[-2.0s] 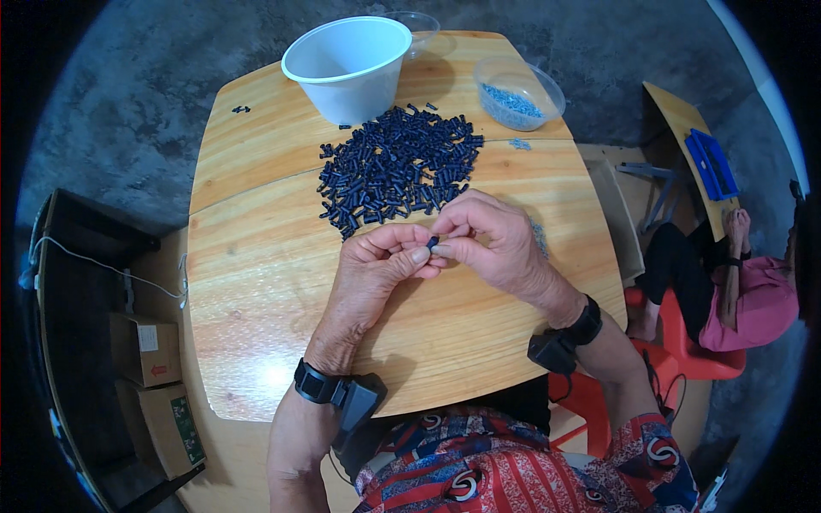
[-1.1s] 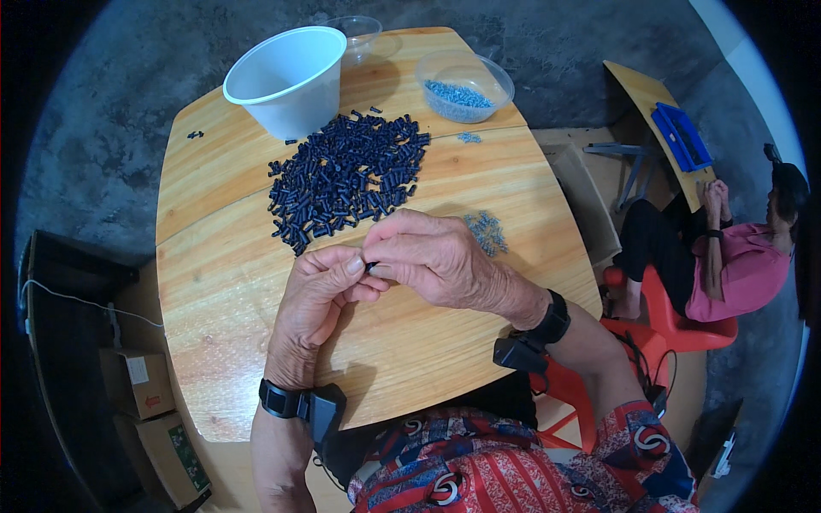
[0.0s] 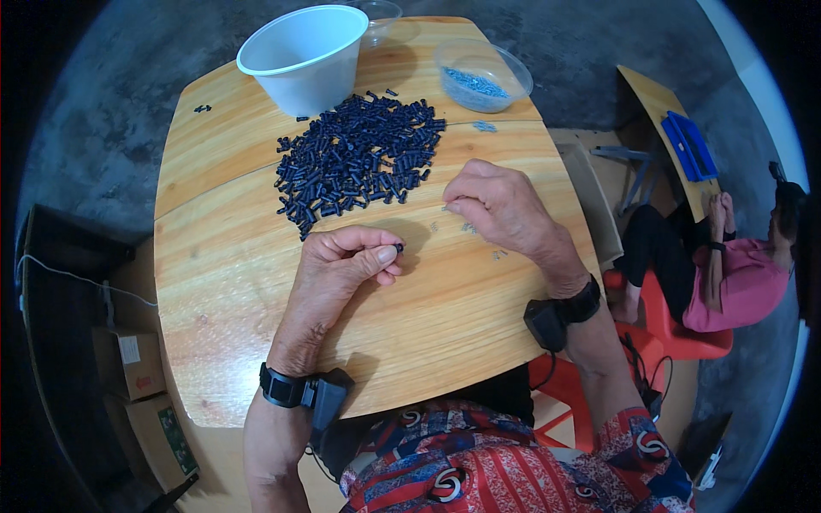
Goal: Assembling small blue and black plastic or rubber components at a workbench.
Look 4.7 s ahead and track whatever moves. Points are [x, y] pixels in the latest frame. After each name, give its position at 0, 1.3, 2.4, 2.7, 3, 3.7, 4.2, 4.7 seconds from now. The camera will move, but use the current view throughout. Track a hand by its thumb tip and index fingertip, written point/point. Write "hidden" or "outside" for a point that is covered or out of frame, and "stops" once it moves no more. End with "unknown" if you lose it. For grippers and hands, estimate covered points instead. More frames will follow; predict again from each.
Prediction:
small black plastic sleeve: [398, 248] [417, 240] [401, 238] [404, 241] [406, 241] [404, 239] [409, 241] [411, 244]
tiny silvery-blue spring: hidden [447, 185] [433, 208] [416, 234] [413, 238] [428, 216] [416, 236] [413, 239]
left hand: [392, 250]/[398, 241] [411, 245]/[417, 241] [392, 244]/[399, 233] [399, 246]/[405, 234] [400, 246]/[408, 236] [397, 244]/[402, 235] [402, 245]/[411, 235] [404, 247]/[416, 240]
right hand: [458, 204]/[456, 202] [456, 186]/[459, 183] [442, 208]/[441, 200] [426, 232]/[424, 223] [424, 233]/[424, 228] [431, 211]/[420, 215] [419, 230]/[417, 225] [415, 239]/[416, 233]

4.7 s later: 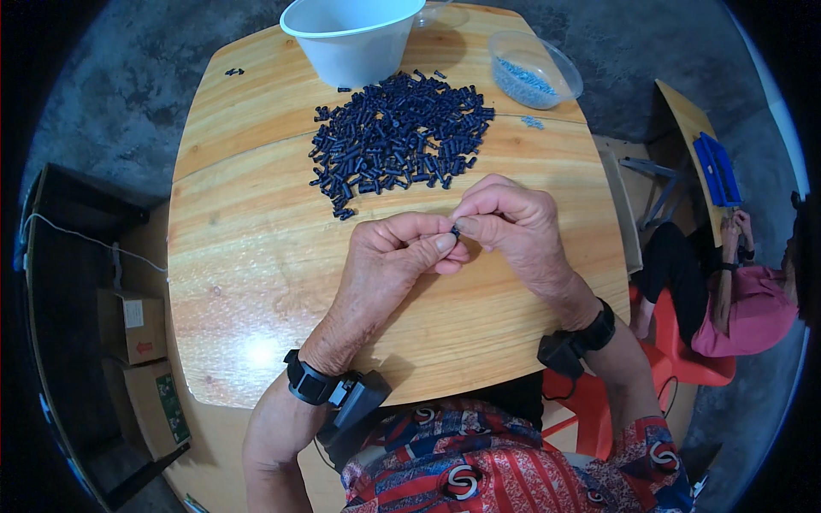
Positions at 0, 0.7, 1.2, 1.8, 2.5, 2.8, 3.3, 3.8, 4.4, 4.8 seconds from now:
small black plastic sleeve: [454, 232] [450, 231] [445, 228] [448, 235] [442, 225] [444, 228] [431, 209] [317, 152] [401, 191] [424, 212]
left hand: [446, 234]/[458, 228] [444, 236]/[453, 229] [440, 235]/[448, 227] [443, 240]/[448, 234] [439, 231]/[445, 220] [441, 233]/[447, 225] [418, 214]/[424, 206] [315, 163]/[322, 151] [389, 195]/[395, 186] [418, 218]/[422, 210]
right hand: [459, 227]/[460, 221] [470, 230]/[457, 218] [462, 226]/[454, 217] [462, 230]/[452, 225] [458, 218]/[447, 212] [456, 219]/[447, 214] [455, 210]/[451, 199] [451, 265]/[454, 260] [470, 192]/[468, 181] [460, 193]/[468, 189]

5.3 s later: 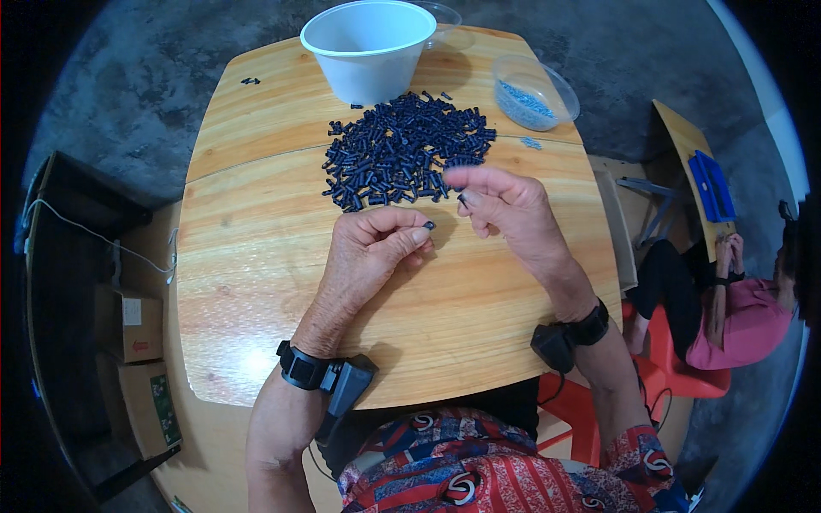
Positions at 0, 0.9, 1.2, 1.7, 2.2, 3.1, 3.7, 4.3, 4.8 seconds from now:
small black plastic sleeve: [428, 226] [444, 231] [445, 232] [449, 238] [446, 239] [443, 245] [442, 235] [435, 249] [435, 244]
small black plastic pin: [462, 199] [446, 219] [447, 219] [450, 224] [446, 229] [446, 241] [444, 229] hidden hidden
left hand: [423, 230]/[428, 225] [435, 235]/[445, 229] [435, 235]/[445, 227] [434, 241]/[449, 234] [435, 241]/[446, 233] [438, 246]/[445, 241] [433, 237]/[441, 232] [434, 251]/[439, 252] [435, 249]/[441, 258]
right hand: [464, 195]/[453, 188] [449, 215]/[440, 210] [450, 217]/[442, 212] [450, 225]/[444, 217] [448, 229]/[441, 223] [448, 235]/[445, 232] [445, 223]/[442, 218] [442, 263]/[460, 255] [447, 257]/[462, 252]

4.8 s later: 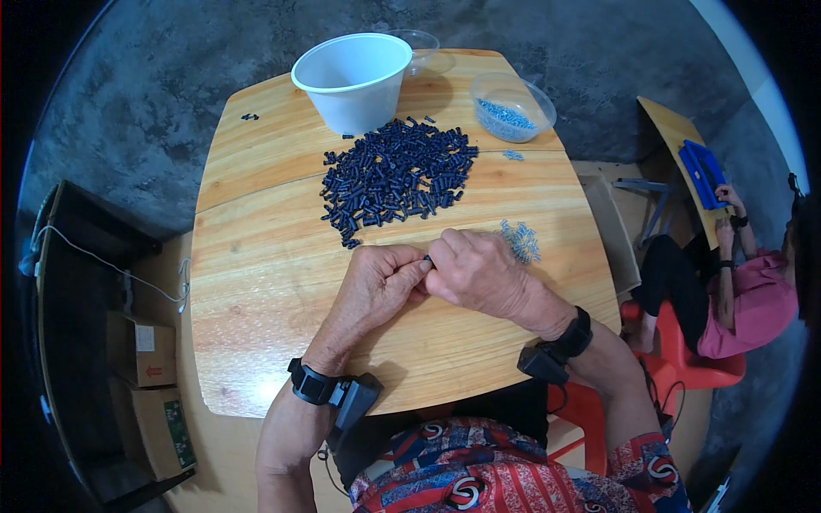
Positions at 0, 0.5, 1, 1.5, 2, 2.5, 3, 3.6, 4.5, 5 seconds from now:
small black plastic sleeve: [426, 259] hidden hidden hidden [514, 246] hidden hidden hidden hidden hidden
small black plastic sleeve: hidden hidden hidden hidden hidden hidden hidden [397, 233] [429, 251] [435, 257]
left hand: [427, 263]/[434, 272] [422, 271]/[422, 284] [423, 267]/[428, 282] [410, 273]/[422, 282] [413, 253]/[419, 254] [374, 221]/[380, 210] [388, 223]/[392, 214] [392, 238]/[403, 225] [421, 252]/[430, 247] [429, 258]/[434, 248]
right hand: [439, 270]/[451, 265] [436, 284]/[448, 280] [432, 277]/[449, 272] [426, 290]/[439, 279] [521, 258]/[513, 239] [632, 229]/[637, 216] [552, 219]/[550, 211] [487, 233]/[492, 234] [461, 234]/[459, 240] [459, 243]/[448, 234]

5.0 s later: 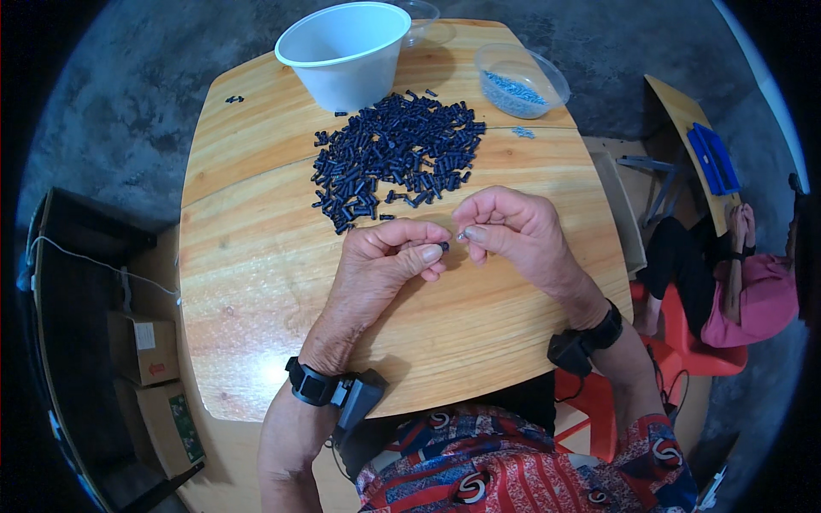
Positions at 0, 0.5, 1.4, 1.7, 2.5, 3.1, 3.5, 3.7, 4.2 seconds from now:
small black plastic sleeve: [443, 246] [450, 245] [449, 246] [447, 240] [444, 241] [451, 246] [449, 251] [449, 254] [363, 193]
left hand: [436, 248]/[441, 236] [441, 249]/[445, 237] [447, 251]/[452, 241] [442, 245]/[446, 235] [441, 242]/[448, 234] [446, 249]/[450, 237] [448, 256]/[450, 247] [445, 257]/[452, 251] [359, 199]/[366, 185]
right hand: [469, 230]/[456, 221] [472, 235]/[458, 220] [466, 242]/[455, 229] [472, 228]/[467, 221] [459, 256]/[462, 248] [461, 237]/[457, 236] [461, 244]/[463, 243] [460, 249]/[462, 248] [479, 204]/[477, 204]

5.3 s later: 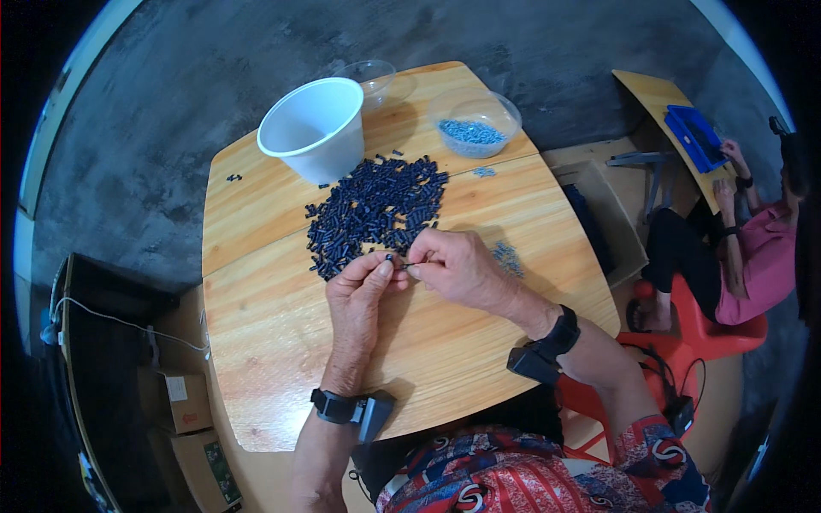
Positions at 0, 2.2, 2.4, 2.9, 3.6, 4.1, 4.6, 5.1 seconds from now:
small black plastic sleeve: [389, 258] [405, 276] [407, 274] [410, 276] [412, 279] [409, 277] [408, 277] hidden
left hand: [384, 264]/[393, 255] [402, 282]/[408, 274] [403, 280]/[408, 272] [407, 281]/[411, 271] [410, 284]/[416, 277] stops
right hand: [416, 265]/[422, 262] [417, 267]/[411, 265] [418, 265]/[410, 264] [425, 268]/[413, 268] [422, 272]/[416, 272] [420, 268]/[415, 268] [419, 270]/[412, 268] [415, 282]/[411, 278]

